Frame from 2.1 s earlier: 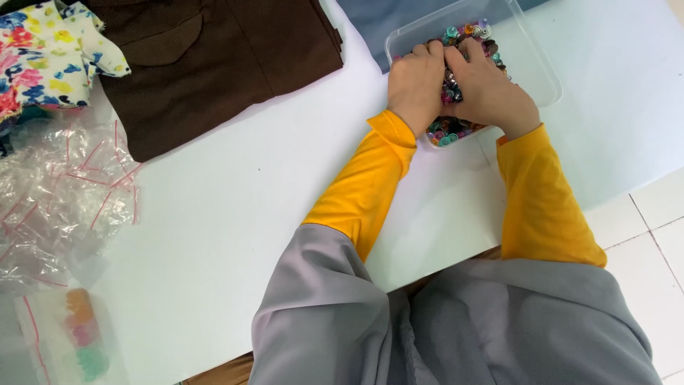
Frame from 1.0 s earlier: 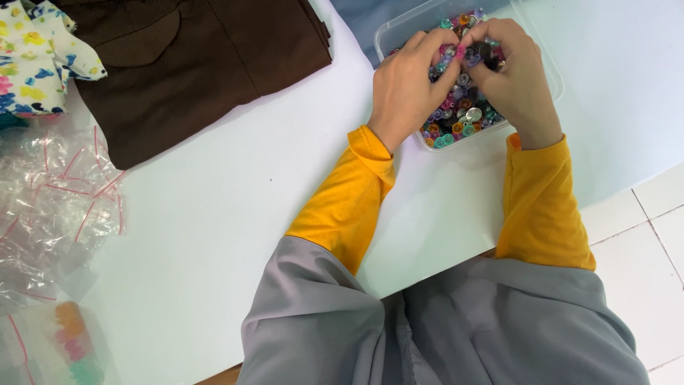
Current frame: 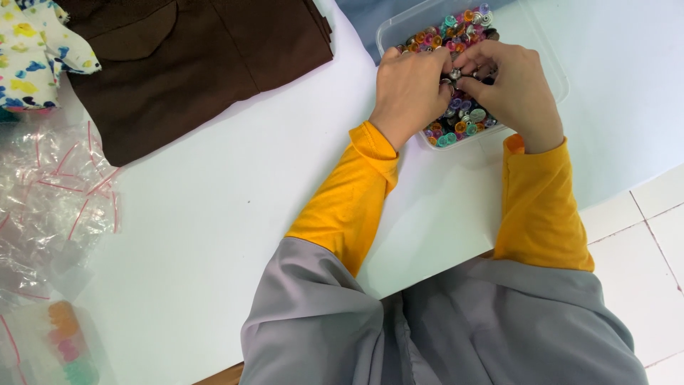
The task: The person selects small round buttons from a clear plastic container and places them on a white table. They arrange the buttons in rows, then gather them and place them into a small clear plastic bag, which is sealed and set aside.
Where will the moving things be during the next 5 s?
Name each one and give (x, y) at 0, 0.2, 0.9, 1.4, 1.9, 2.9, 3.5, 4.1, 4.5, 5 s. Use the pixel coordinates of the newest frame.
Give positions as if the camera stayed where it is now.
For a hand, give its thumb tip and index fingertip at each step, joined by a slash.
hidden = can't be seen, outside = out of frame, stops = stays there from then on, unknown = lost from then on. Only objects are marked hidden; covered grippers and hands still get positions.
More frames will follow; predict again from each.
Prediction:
round dark bronze button: hidden hidden hidden (442, 35) (448, 39) (292, 153) (292, 147) (286, 135) stops
round dark bronze button: hidden hidden hidden hidden hidden (319, 172) (311, 132) (309, 127) (300, 125) (298, 127)
left hand: (441, 86)/(444, 73) (440, 81)/(444, 73) (446, 55)/(455, 46) (436, 46)/(444, 29) (440, 49)/(451, 31) (284, 160)/(284, 153) (287, 157)/(281, 145) (282, 146)/(277, 141) stops
right hand: (466, 83)/(457, 70) (468, 72)/(462, 69) (485, 48)/(475, 36) (462, 54)/(453, 61) (461, 52)/(451, 54) (317, 171)/(311, 167) (305, 138)/(303, 130) (310, 130)/(304, 128) (303, 132)/(298, 130) (302, 130)/(297, 129)

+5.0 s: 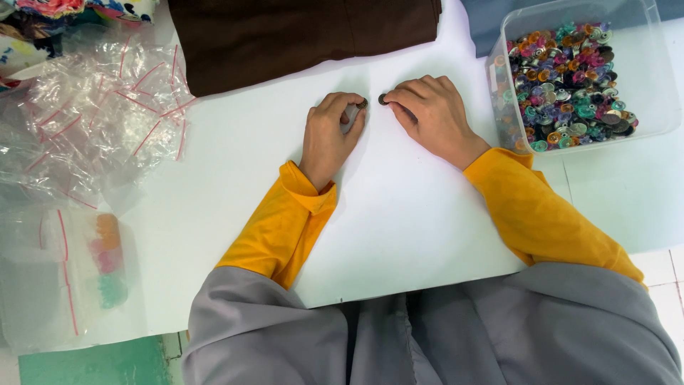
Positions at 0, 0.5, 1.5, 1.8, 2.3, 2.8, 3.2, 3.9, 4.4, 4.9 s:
round dark bronze button: hidden hidden hidden hidden hidden hidden hidden hidden (343, 101) (318, 107)
round dark bronze button: hidden hidden hidden hidden (599, 46) (610, 36) (596, 51) (497, 96) (428, 128) (381, 129)
left hand: (363, 111)/(362, 103) (366, 117)/(359, 99) (531, 87)/(560, 67) (528, 81)/(535, 75) (574, 64)/(575, 63) (574, 63)/(584, 39) (595, 58)/(582, 54) (577, 48)/(592, 45) (341, 97)/(345, 95) (322, 114)/(319, 102)
right hand: (392, 101)/(387, 99) (394, 105)/(389, 97) (602, 72)/(582, 31) (581, 77)/(576, 39) (608, 53)/(590, 47) (621, 45)/(608, 28) (588, 59)/(606, 53) (620, 19)/(635, 32) (444, 122)/(438, 130) (380, 135)/(379, 125)

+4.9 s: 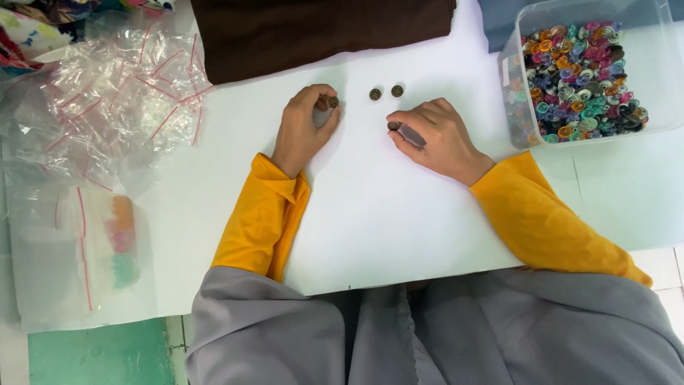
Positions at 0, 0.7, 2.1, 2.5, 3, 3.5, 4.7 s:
round dark bronze button: (393, 125) (350, 98) (397, 89) (400, 85) stops
left hand: (337, 108)/(334, 96) (332, 106)/(333, 97) (335, 111)/(332, 89) (334, 111)/(333, 94) (379, 120)/(379, 95) (561, 117)/(584, 72) (582, 73)/(592, 50)
right hand: (393, 129)/(392, 119) (347, 100)/(345, 90) (394, 96)/(396, 86) (397, 93)/(399, 83) (432, 123)/(429, 109) (572, 79)/(570, 72) (616, 56)/(599, 47)

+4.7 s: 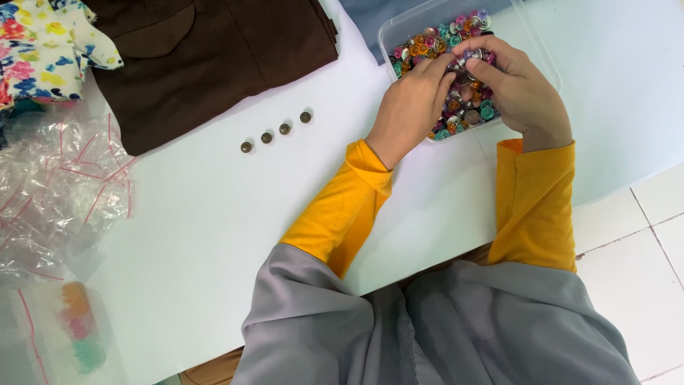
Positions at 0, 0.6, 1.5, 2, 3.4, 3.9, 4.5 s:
round dark bronze button: hidden hidden hidden (449, 65) (293, 143) stops
round dark bronze button: hidden hidden (472, 59) (474, 57) (325, 125) (321, 125) (318, 126)
left hand: (450, 78)/(453, 56) (452, 77)/(447, 76) (447, 84)/(433, 90) (451, 75)/(453, 55) (291, 150)/(288, 141) stops
right hand: (468, 59)/(454, 53) (460, 47)/(445, 58) (472, 41)/(451, 62) (477, 62)/(471, 36) (318, 129)/(313, 125) (317, 132)/(309, 126) (315, 131)/(312, 131)

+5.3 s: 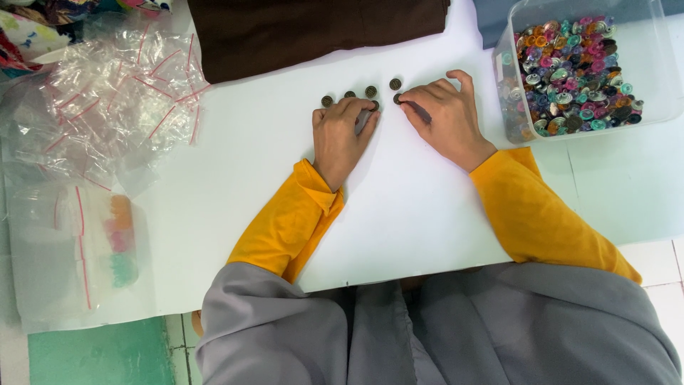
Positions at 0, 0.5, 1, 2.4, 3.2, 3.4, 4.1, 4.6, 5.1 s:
round dark bronze button: hidden hidden hidden hidden hidden hidden hidden (589, 74) (604, 58)
left hand: (377, 113)/(372, 108) (374, 113)/(374, 108) (380, 116)/(373, 100) (514, 90)/(536, 71) (522, 79)/(563, 48) (529, 82)/(550, 76) (529, 98)/(552, 99) (557, 89)/(554, 96) (572, 62)/(579, 46)
right hand: (404, 103)/(404, 102) (404, 102)/(402, 101) (406, 102)/(405, 98) (550, 103)/(547, 62) (619, 41)/(612, 27) (563, 107)/(563, 89) (592, 67)/(604, 47) (588, 74)/(586, 66) (603, 57)/(602, 56)

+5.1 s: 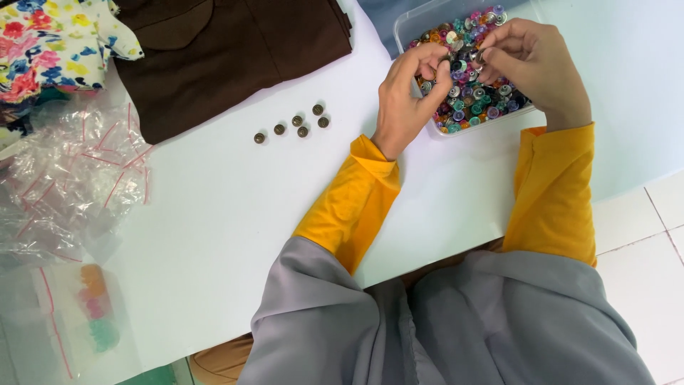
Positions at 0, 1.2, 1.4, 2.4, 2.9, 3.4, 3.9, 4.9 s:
round dark bronze button: (448, 57) (260, 150) (263, 155) (265, 147) stops
round dark bronze button: (481, 55) (286, 142) (291, 138) stops
left hand: (445, 68)/(445, 53) (254, 154)/(253, 147) (258, 157)/(259, 152) (255, 155)/(254, 150) (258, 156)/(256, 151) (257, 157)/(256, 151) (285, 170)/(284, 160) (466, 99)/(463, 67)
right hand: (484, 52)/(482, 52) (274, 146)/(267, 141) (281, 144)/(270, 135) (284, 139)/(280, 142) (283, 142)/(280, 143) (283, 139)/(282, 142) (303, 143)/(299, 136) (464, 116)/(455, 40)

